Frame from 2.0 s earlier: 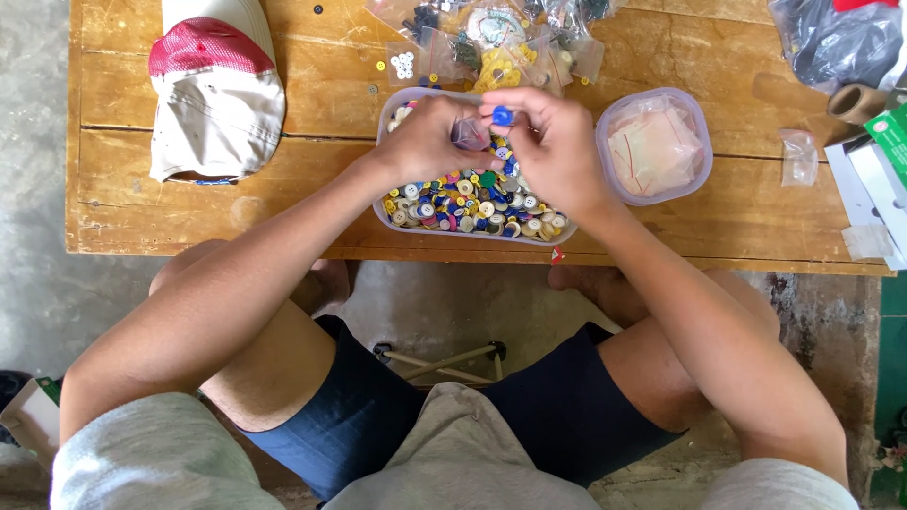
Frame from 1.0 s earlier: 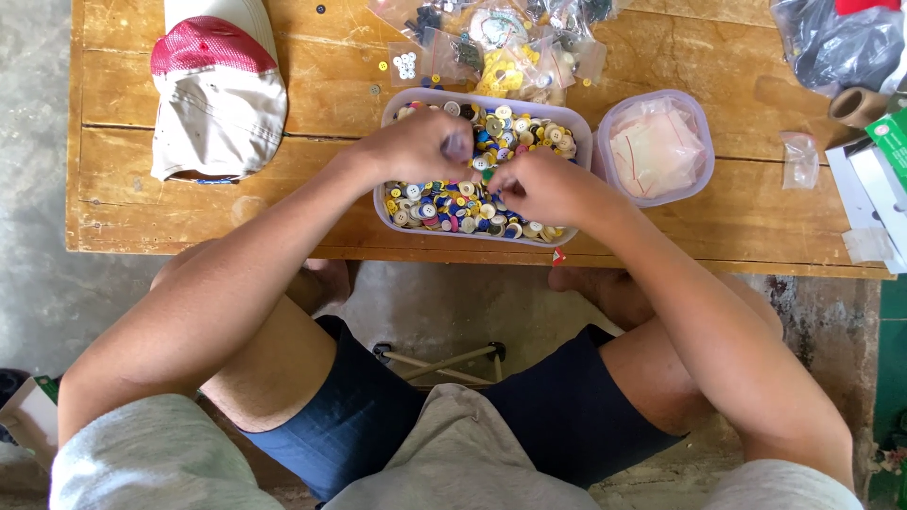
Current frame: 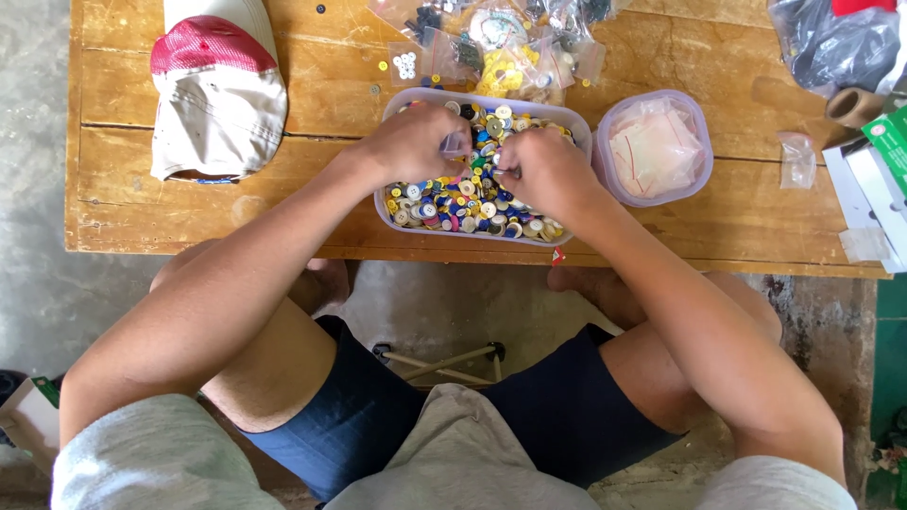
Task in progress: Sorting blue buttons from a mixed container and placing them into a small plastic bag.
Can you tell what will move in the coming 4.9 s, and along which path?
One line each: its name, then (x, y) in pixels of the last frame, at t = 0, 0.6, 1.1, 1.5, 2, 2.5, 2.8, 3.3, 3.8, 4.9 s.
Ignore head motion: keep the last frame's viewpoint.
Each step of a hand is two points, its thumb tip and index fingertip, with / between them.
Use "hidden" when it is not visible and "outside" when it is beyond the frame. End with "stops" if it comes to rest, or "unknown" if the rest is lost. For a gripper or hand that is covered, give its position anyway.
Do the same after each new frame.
small clear plastic bag: (455, 144) (459, 136) (456, 138) (472, 165) (476, 168) (470, 158) (478, 179) (473, 167) (478, 176) (477, 182)
left hand: (465, 172)/(464, 155) (455, 153)/(471, 134) (456, 159)/(452, 153) (471, 178)/(481, 173) (479, 182)/(485, 178) (475, 173)/(477, 169) (489, 193)/(496, 195) (468, 184)/(474, 179) (477, 196)/(476, 188) (472, 192)/(476, 192)
right hand: (502, 178)/(504, 171) (498, 176)/(494, 153) (497, 177)/(520, 177) (516, 164)/(499, 169) (501, 185)/(498, 169) (517, 158)/(507, 182) (510, 132)/(511, 153) (512, 194)/(510, 187) (503, 202)/(498, 196) (509, 178)/(502, 168)

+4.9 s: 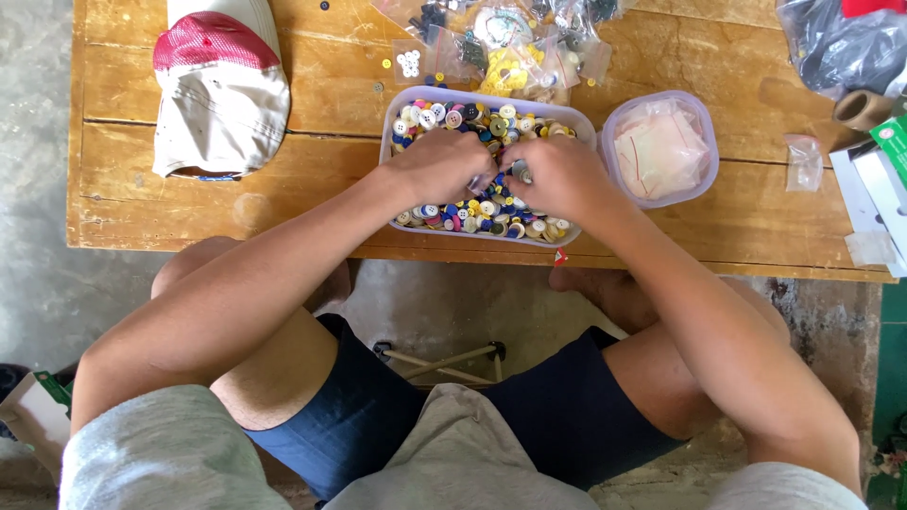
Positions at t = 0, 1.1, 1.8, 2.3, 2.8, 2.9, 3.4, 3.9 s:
small clear plastic bag: (479, 181) (473, 115) (478, 116) (479, 136) (485, 141) (484, 141) (483, 137) (487, 127)
handful of blue buttons: hidden (513, 149) (513, 154) (529, 118) (492, 131) (491, 126) (491, 126) hidden
left hand: (474, 191)/(478, 192) (500, 138)/(502, 129) (505, 142)/(516, 117) (501, 171)/(501, 127) (507, 169)/(509, 112) (509, 167)/(508, 116) (509, 162)/(514, 139) (502, 155)/(507, 120)
right hand: (512, 178)/(505, 168) (508, 146)/(512, 157) (509, 139)/(496, 141) (531, 125)/(498, 104) (504, 145)/(486, 114) (506, 139)/(487, 112) (514, 135)/(492, 113) (489, 139)/(502, 107)

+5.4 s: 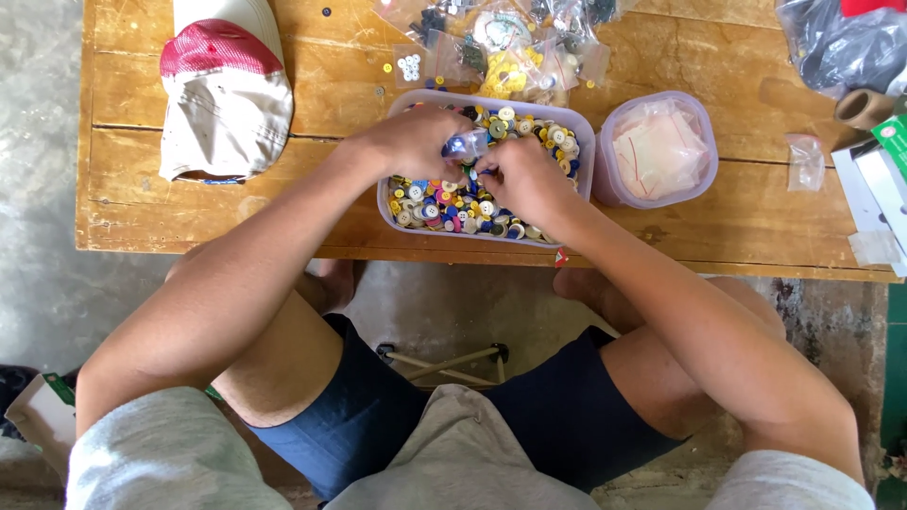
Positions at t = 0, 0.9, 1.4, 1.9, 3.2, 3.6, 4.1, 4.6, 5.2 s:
small clear plastic bag: (465, 146) (457, 90) (467, 98) (472, 115) (458, 124) (452, 135) (461, 116) (471, 138) (489, 164)
blue button: hidden (492, 117) (511, 105) (512, 101) hidden hidden hidden hidden hidden
left hand: (464, 177)/(464, 159) (485, 129)/(469, 120) (499, 118)/(502, 118) (504, 129)/(503, 131) (486, 150)/(459, 147) (473, 154)/(464, 155) (487, 131)/(481, 135) (488, 144)/(490, 146) (483, 173)/(489, 164)
right hand: (484, 177)/(477, 172) (498, 134)/(490, 112) (526, 97)/(517, 90) (514, 108)/(514, 88) (525, 155)/(520, 153) (502, 168)/(524, 177) (539, 141)/(527, 129) (523, 181)/(526, 170) (532, 167)/(531, 160)

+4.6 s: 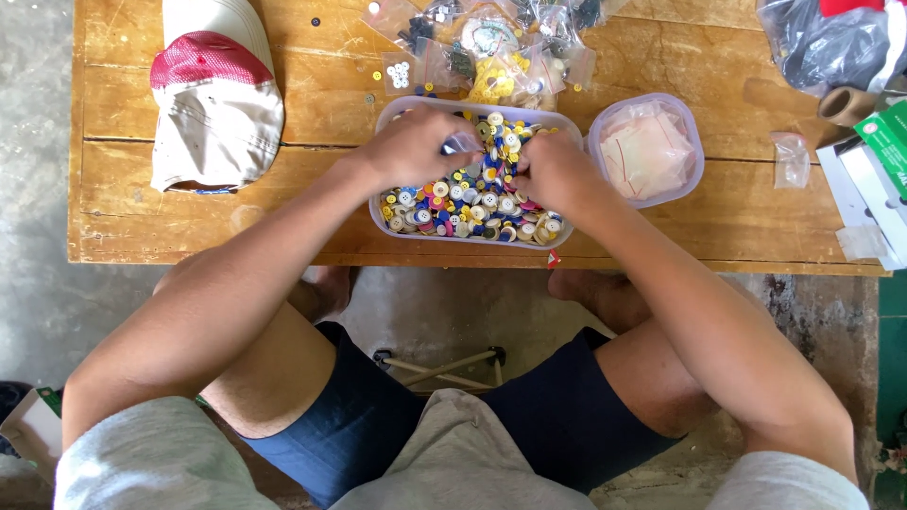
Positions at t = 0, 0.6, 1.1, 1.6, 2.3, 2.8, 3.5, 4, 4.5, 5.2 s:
small clear plastic bag: (461, 143) (480, 168) (471, 146) (465, 151) (466, 154) (474, 114) (469, 111) (467, 113) (476, 150) (480, 128)
blue button: hidden hidden hidden hidden hidden (514, 129) (515, 121) (515, 121) (493, 145) hidden
left hand: (477, 149)/(480, 151) (473, 178)/(480, 169) (475, 161)/(482, 151) (466, 161)/(477, 150) (468, 167)/(478, 152) (510, 136)/(510, 136) (508, 125)/(507, 124) (506, 135)/(503, 132) (508, 176)/(501, 158) (504, 147)/(492, 140)
right hand: (514, 185)/(516, 174) (522, 171)/(521, 164) (533, 162)/(521, 168) (554, 192)/(555, 181) (544, 195)/(542, 188) (514, 141)/(513, 125) (507, 136)/(510, 117) (508, 133)/(512, 119) (491, 155)/(486, 143) (515, 120)/(505, 113)

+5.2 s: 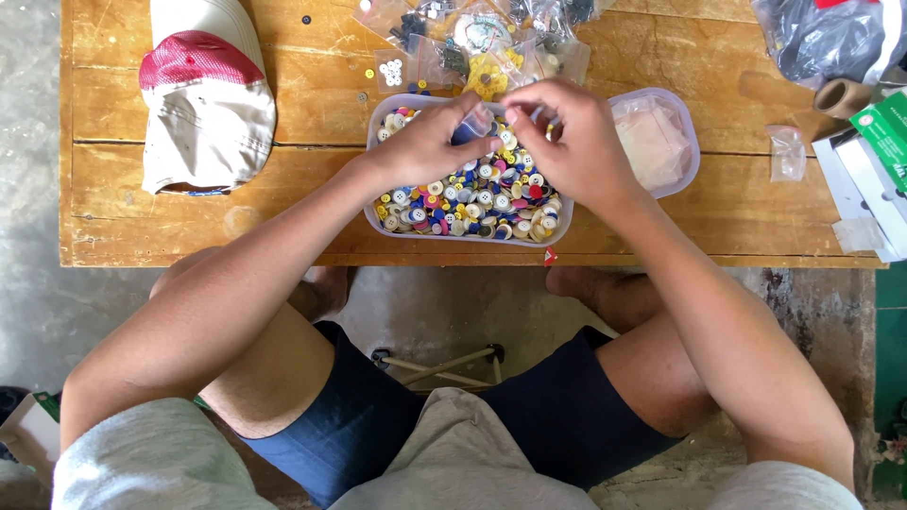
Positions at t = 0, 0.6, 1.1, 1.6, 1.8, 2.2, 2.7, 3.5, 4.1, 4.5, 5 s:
small clear plastic bag: (475, 123) (461, 163) (465, 169) (463, 175) (466, 177) (463, 152) (464, 129) (470, 116) (465, 157) (453, 160) (458, 151)
blue button: hidden hidden hidden hidden hidden (490, 170) (491, 142) hidden hidden hidden hidden
left hand: (499, 142)/(487, 135) (462, 190)/(473, 164) (467, 185)/(475, 165) (462, 195)/(468, 175) (465, 194)/(471, 175) (469, 167)/(476, 154) (481, 143)/(487, 140) (500, 137)/(497, 128) (470, 171)/(477, 162) (465, 182)/(452, 177) (462, 167)/(464, 160)
right hand: (510, 114)/(500, 107) (529, 172)/(525, 171) (516, 174)/(511, 168) (504, 196)/(498, 191) (502, 195)/(494, 192) (501, 174)/(487, 160) (495, 152)/(489, 133) (492, 113)/(483, 98) (500, 151)/(501, 143) (506, 146)/(504, 139) (501, 156)/(500, 152)

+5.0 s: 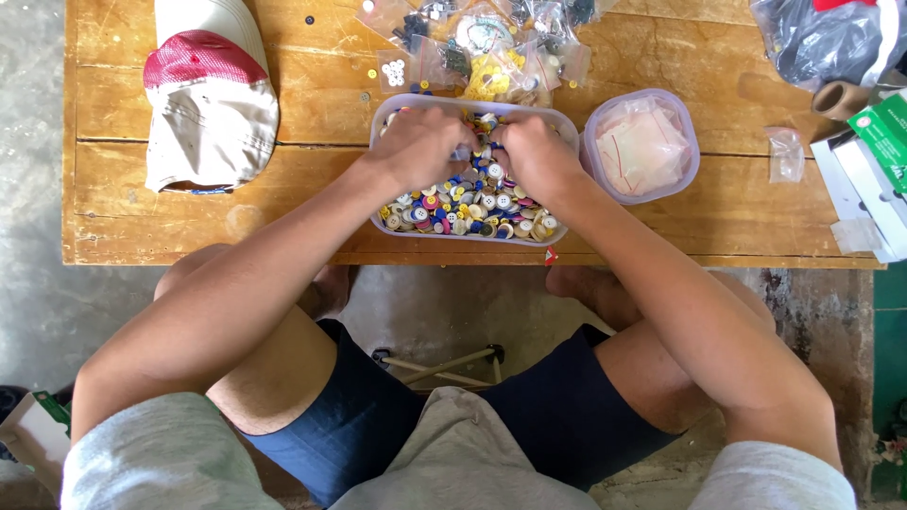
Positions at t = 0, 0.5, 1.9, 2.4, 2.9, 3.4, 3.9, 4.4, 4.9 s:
small clear plastic bag: (461, 152) (473, 152) (456, 103) (438, 108) (433, 117) (442, 135) (449, 136) (442, 132) (432, 138)
left hand: (464, 168)/(467, 161) (470, 171)/(471, 154) (489, 118)/(491, 114) (491, 109)/(488, 97) (493, 107)/(483, 97) (452, 162)/(460, 147) (454, 164)/(460, 141) (448, 158)/(458, 146) (441, 163)/(445, 154)
right hand: (503, 158)/(502, 153) (501, 155)/(499, 154) (486, 128)/(478, 124) (487, 125)/(479, 112) (487, 115)/(479, 103) (497, 158)/(493, 154) (500, 144)/(502, 152) (488, 152)/(502, 159) (486, 159)/(501, 167)

